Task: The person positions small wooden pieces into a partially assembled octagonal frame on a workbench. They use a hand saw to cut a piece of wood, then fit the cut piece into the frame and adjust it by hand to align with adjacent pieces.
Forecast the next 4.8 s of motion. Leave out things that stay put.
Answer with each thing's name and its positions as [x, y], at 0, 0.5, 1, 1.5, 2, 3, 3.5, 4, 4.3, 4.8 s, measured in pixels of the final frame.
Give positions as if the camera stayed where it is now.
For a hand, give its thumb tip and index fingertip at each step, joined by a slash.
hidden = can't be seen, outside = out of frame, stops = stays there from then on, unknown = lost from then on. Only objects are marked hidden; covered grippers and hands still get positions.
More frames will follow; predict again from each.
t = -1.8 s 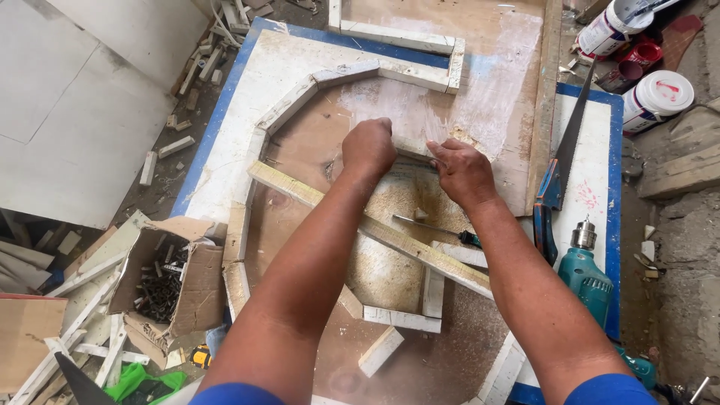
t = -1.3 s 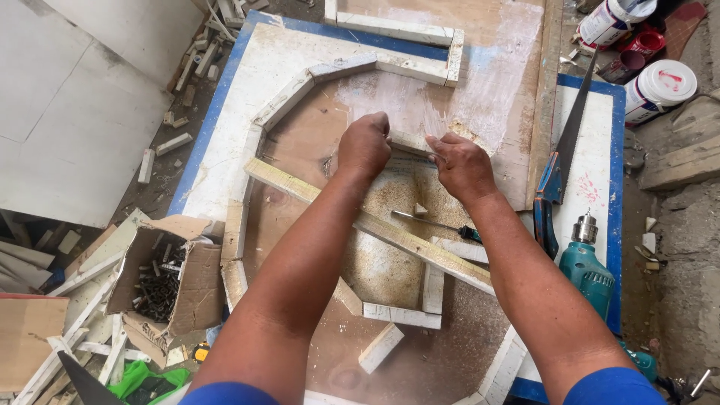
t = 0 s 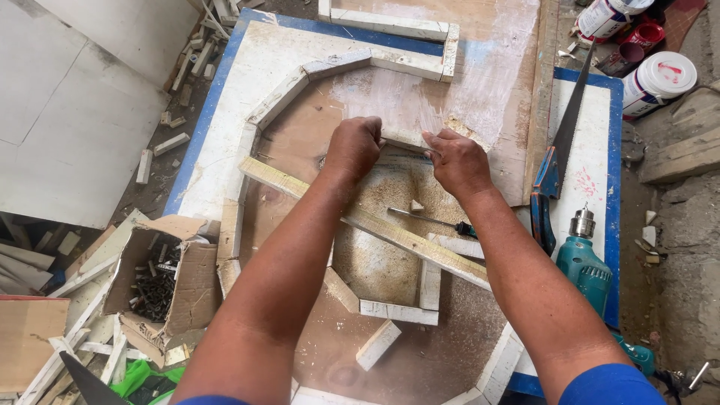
short yellowish wooden strip: [404, 137] [404, 137] [406, 139] [420, 139] stops
small white wooden block: [378, 344] [378, 344] [378, 344] [378, 344] [378, 344] [476, 212] [444, 147] stops
left hand: [381, 140]/[381, 140] [375, 139]/[388, 143] [385, 153]/[385, 143] [403, 132]/[401, 134] [414, 149]/[399, 144] [412, 137]/[394, 133] stops
right hand: [429, 151]/[423, 136] [430, 152]/[422, 137] [434, 156]/[424, 139] [438, 152]/[423, 141] [480, 223]/[469, 204] [473, 225]/[477, 207] [446, 164]/[449, 142] [453, 173]/[447, 142] stops

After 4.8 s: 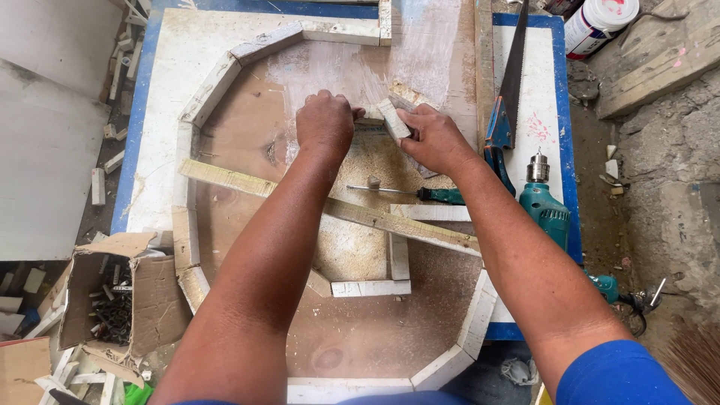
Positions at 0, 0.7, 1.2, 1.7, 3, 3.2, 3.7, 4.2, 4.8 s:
short yellowish wooden strip: [367, 116] [365, 76] [349, 109] [368, 111] [351, 110] [349, 111] [349, 110] [359, 112] [361, 111]
left hand: [357, 111]/[337, 109] [371, 87]/[358, 82] [346, 96]/[339, 89] [363, 113]/[363, 109] [322, 107]/[319, 94] [323, 104]/[321, 97] [326, 102]/[326, 98] [340, 110]/[340, 101] [340, 107]/[340, 103]
right hand: [402, 141]/[398, 111] [404, 142]/[399, 110] [402, 141]/[398, 111] [404, 138]/[399, 109] [376, 121]/[367, 106] [374, 121]/[366, 106] [374, 123]/[368, 107] [390, 138]/[382, 80] [401, 142]/[392, 108]

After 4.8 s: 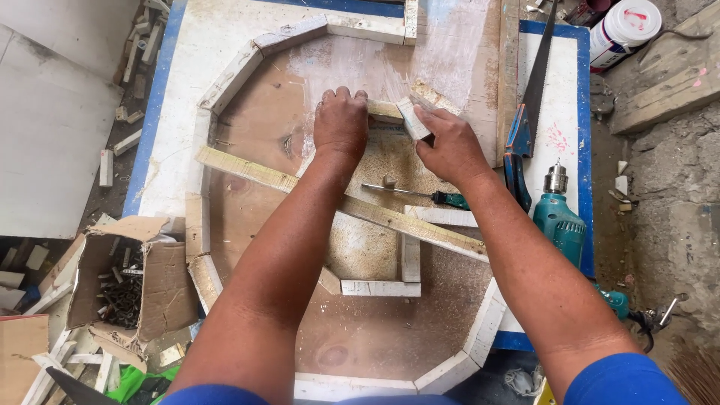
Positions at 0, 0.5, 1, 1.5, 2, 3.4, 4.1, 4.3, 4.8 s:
short yellowish wooden strip: [380, 110] [380, 110] [380, 111] [381, 111] [379, 111] [371, 111] stops
left hand: [359, 105]/[360, 101] [361, 104]/[359, 102] [359, 106]/[358, 101] [361, 106]/[359, 101] [360, 106]/[358, 101] [358, 108]/[358, 102] [334, 118]/[344, 97] [341, 116]/[348, 109] [351, 107]/[347, 110]
right hand: [418, 144]/[412, 110] [418, 146]/[414, 111] [417, 148]/[413, 112] [416, 146]/[413, 112] [415, 145]/[412, 110] [393, 137]/[378, 113] [396, 135]/[377, 120] stops

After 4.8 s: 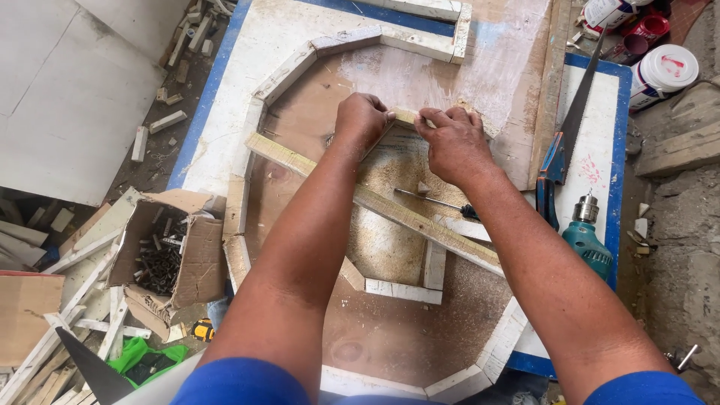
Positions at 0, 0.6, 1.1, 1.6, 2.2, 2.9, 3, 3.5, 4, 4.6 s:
left hand: [394, 115]/[389, 117] [389, 115]/[386, 115] [385, 116]/[388, 115] [371, 118]/[385, 117] [383, 112]/[381, 118] [389, 117]/[386, 119] [387, 124]/[384, 119] [380, 134]/[387, 125] [379, 136]/[381, 127] [386, 135]/[385, 124]

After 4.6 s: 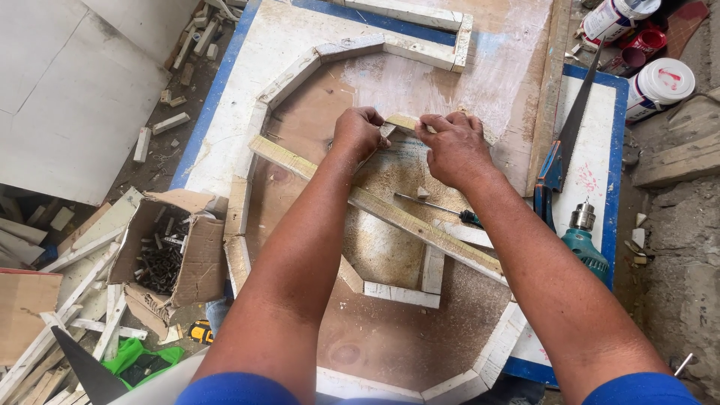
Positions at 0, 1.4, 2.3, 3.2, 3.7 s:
short yellowish wooden strip: [407, 124] [421, 130] [421, 127] stops
small white wooden block: hidden [451, 142] [449, 136] [483, 118] [488, 120]
left hand: [388, 140]/[387, 128] [405, 117]/[389, 122] [405, 114]/[389, 120] [404, 115]/[387, 120] [401, 93]/[379, 99]
right hand: [433, 154]/[419, 134] [472, 134]/[470, 109] [447, 155]/[448, 129] [483, 132]/[512, 98] [452, 289]/[464, 256]

